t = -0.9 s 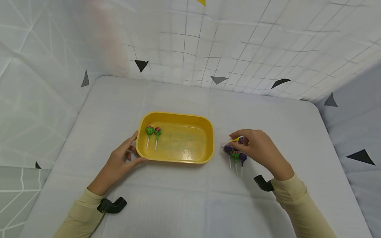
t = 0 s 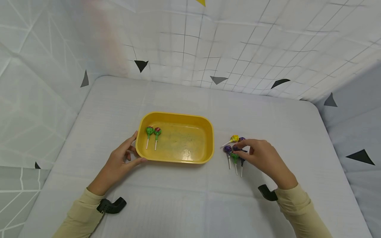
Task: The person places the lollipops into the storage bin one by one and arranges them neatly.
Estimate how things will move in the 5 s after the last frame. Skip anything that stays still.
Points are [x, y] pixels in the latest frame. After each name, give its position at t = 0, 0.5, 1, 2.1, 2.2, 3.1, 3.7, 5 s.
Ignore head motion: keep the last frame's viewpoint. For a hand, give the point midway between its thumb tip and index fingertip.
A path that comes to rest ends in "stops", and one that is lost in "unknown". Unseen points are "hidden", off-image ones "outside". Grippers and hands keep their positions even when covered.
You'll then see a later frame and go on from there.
green and red wrapped lollipop: [235, 159] [235, 159] [234, 159] [234, 160] [234, 160] [235, 154] [233, 147] [215, 136]
right hand: [239, 152] [240, 153] [240, 155] [238, 157] [238, 157] [238, 151] [236, 146] [219, 135]

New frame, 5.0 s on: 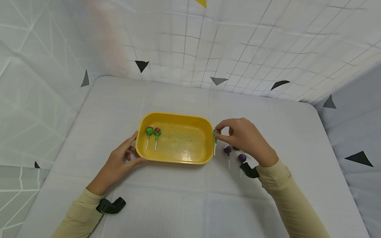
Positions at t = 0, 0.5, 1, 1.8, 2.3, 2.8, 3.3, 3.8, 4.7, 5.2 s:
green and red wrapped lollipop: [215, 137] [208, 136] [198, 134] [185, 134] [178, 133] [174, 133] [169, 134] [166, 137] stops
right hand: [219, 136] [211, 134] [201, 134] [188, 131] [182, 131] [177, 131] [172, 132] [168, 134] stops

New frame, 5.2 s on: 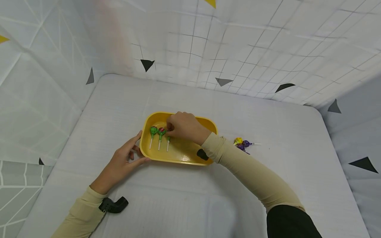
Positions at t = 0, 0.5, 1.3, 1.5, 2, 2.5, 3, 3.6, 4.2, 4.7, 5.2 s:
right hand: [172, 134] [173, 130] [197, 124] [205, 123] [217, 128] [230, 135] [237, 141] [240, 149] [239, 153] [240, 152] [237, 154]

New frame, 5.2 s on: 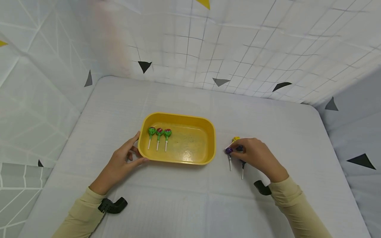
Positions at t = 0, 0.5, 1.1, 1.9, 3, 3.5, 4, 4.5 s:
purple wrapped lollipop: [229, 154] [229, 154] [229, 154] [230, 149] [227, 141] [223, 138] [214, 136] [208, 136]
right hand: [235, 153] [231, 153] [231, 153] [232, 148] [230, 139] [226, 136] [217, 134] [211, 133]

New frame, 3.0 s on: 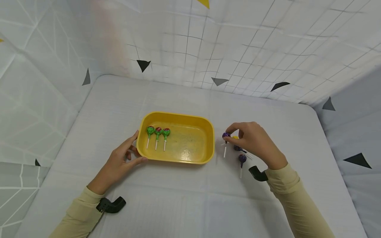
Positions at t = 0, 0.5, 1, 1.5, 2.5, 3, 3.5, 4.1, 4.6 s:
purple wrapped lollipop: [226, 140] [222, 138] [213, 135] [208, 135] [197, 134] [193, 134] [188, 135] [185, 133] [181, 131]
right hand: [229, 138] [225, 135] [216, 133] [210, 133] [201, 133] [196, 133] [191, 134] [188, 132] [184, 130]

